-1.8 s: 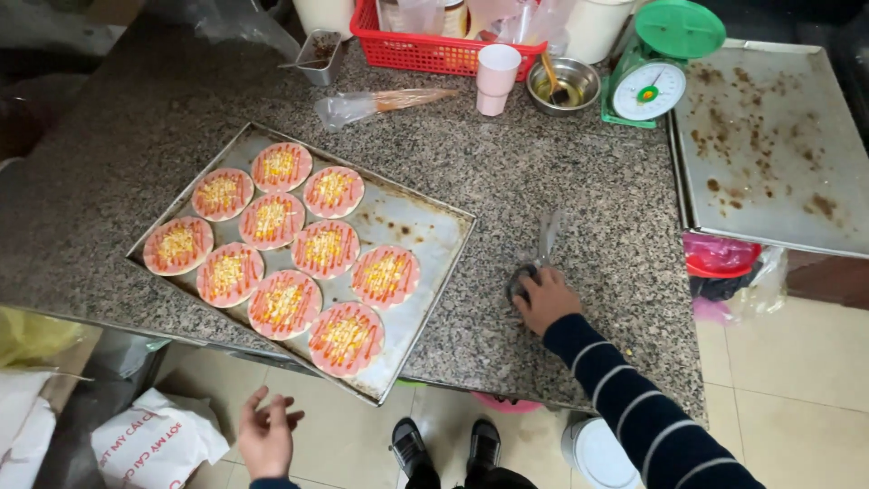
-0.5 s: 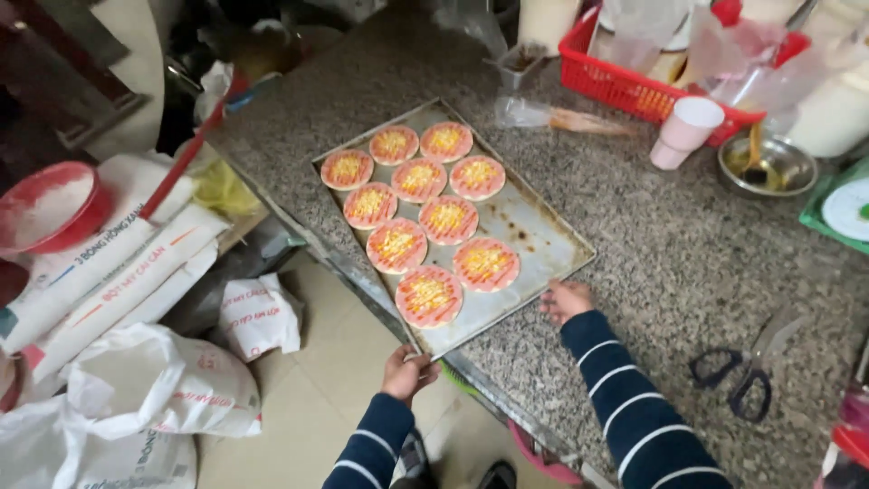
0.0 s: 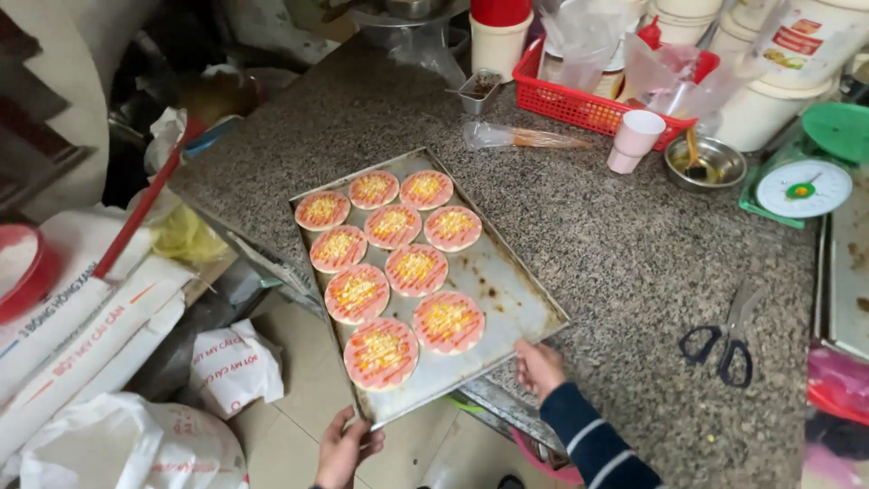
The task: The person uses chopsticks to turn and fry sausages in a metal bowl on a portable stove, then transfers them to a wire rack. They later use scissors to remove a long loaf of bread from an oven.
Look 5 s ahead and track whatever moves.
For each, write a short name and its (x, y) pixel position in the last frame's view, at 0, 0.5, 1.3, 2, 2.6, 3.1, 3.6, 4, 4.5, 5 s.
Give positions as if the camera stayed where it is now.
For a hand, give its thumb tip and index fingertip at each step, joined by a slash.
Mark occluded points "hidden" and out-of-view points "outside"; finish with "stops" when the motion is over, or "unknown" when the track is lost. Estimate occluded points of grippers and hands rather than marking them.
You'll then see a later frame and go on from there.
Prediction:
baking tray of mini pizzas: (418, 278) (449, 324) (535, 309) (535, 302) (535, 302) hidden hidden hidden hidden hidden
right hand: (515, 345)/(525, 358) (516, 464)/(526, 487) (513, 462)/(514, 478) outside/(480, 469) outside unknown

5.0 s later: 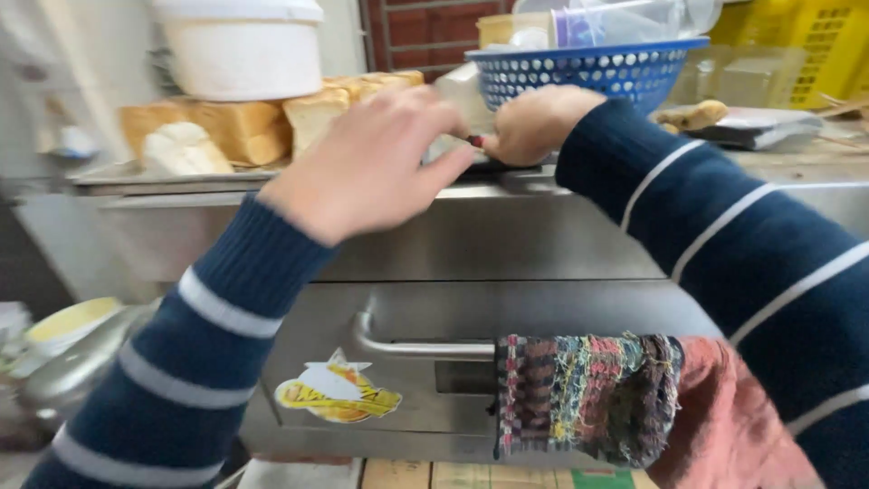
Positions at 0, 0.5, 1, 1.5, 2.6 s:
red and black long-nose pliers: (478, 141) (836, 125) outside outside outside
dark grey pot holder: (486, 162) (438, 314) (393, 456) (430, 342) outside
steel oven door with handle: (543, 374) (543, 374) (543, 374) (549, 345) (553, 470)
right hand: (482, 145)/(508, 137) (853, 77)/(796, 120) unknown

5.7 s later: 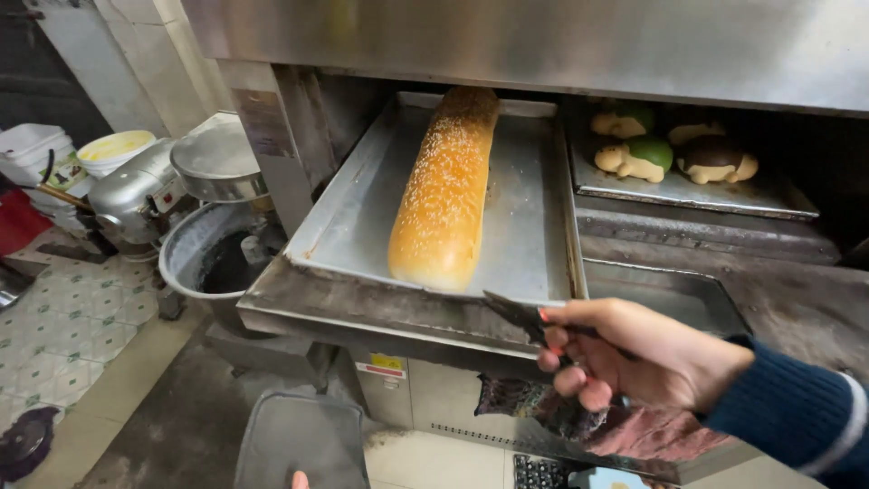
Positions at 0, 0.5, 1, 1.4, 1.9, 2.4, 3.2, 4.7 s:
red and black long-nose pliers: (546, 327) (519, 218) (513, 190) (511, 194) (530, 214) (665, 278) outside (759, 23)
dark grey pot holder: hidden hidden hidden (399, 404) (430, 396) (433, 369) (456, 170) outside
steel oven door with handle: (597, 319) (597, 319) (597, 319) (597, 319) (527, 300) (534, 296) (580, 194) (651, 162)
baking tray with long sesame loaf: (441, 197) (445, 141) (452, 130) (449, 133) (456, 135) (461, 145) hidden hidden
right hand: (542, 314)/(562, 341) (518, 211)/(522, 223) (510, 184)/(518, 190) (510, 186)/(520, 193) (523, 198)/(535, 220) (673, 258)/(664, 336) outside (748, 49)/(761, 114)

